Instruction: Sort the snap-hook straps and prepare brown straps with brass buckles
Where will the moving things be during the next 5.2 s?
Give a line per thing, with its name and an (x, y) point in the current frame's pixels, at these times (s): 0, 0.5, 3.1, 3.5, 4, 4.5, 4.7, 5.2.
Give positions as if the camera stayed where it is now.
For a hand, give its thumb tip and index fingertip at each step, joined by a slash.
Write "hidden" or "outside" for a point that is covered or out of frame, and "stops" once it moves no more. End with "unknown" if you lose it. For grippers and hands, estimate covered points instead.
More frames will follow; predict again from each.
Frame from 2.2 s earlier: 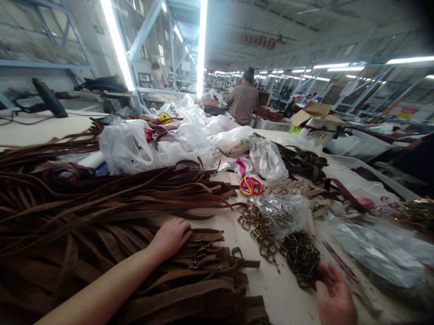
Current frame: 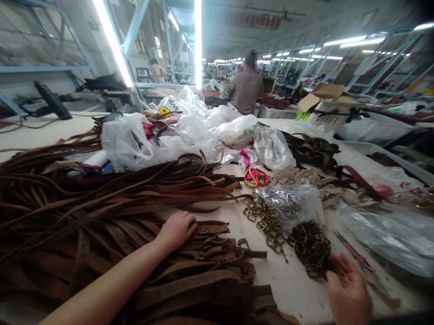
brown strap with brass buckle: (200, 266) (200, 266) (200, 266) (200, 266) (200, 266) (200, 266) (206, 258) (214, 271)
right hand: (328, 268)/(344, 255) (330, 266)/(341, 253) (310, 257)/(327, 242) (300, 254)/(323, 241) (302, 255)/(322, 242) (292, 266)/(289, 252) (259, 259)/(256, 248) (274, 268)/(273, 265)

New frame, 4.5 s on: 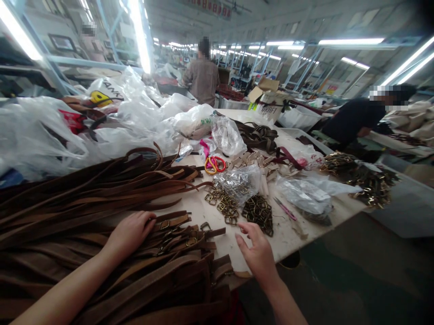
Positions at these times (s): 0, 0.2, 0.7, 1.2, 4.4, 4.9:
brown strap with brass buckle: (170, 253) (167, 254) (173, 263) (183, 254) (158, 251) (158, 251)
brown strap with snap hook: hidden hidden hidden hidden (158, 317) (149, 297)
right hand: (239, 235)/(237, 225) (214, 239)/(212, 230) (224, 242)/(222, 239) (225, 245)/(223, 240) unknown

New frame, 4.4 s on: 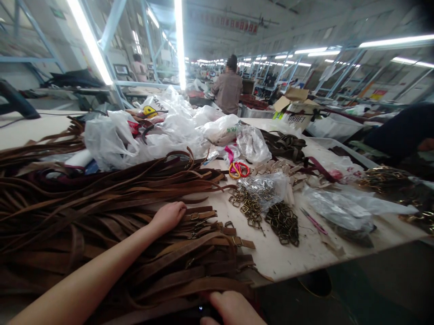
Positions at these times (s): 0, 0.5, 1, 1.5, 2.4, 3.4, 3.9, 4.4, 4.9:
brown strap with snap hook: (190, 288) (183, 271) (185, 277) (206, 269) (210, 271) (224, 276) (227, 274) stops

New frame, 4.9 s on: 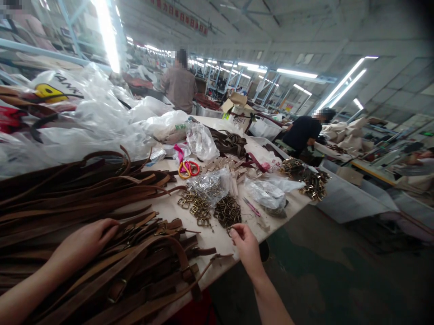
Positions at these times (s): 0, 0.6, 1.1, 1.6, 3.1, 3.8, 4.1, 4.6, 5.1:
single brass buckle: (231, 232) (232, 231) (222, 227) (228, 229) hidden hidden hidden hidden hidden
handful of brass buckles: hidden hidden hidden hidden hidden (203, 217) (200, 220) (212, 220) (216, 223)
right hand: (233, 230)/(234, 228) (236, 229)/(238, 228) (223, 222)/(226, 223) (226, 216)/(224, 221) (220, 179)/(221, 181) (203, 226)/(203, 214) (202, 227)/(205, 223) (212, 212)/(208, 211) (220, 213)/(212, 213)

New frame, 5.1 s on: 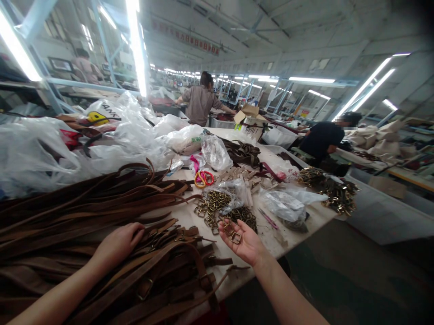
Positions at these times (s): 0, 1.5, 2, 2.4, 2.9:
handful of brass buckles: (232, 232) outside outside (243, 296) (247, 235)
left hand: (145, 231)/(144, 232) outside outside (247, 308)/(232, 307) (250, 235)/(242, 250)
right hand: (236, 222)/(228, 221) outside outside (252, 283)/(243, 275) (252, 228)/(245, 224)

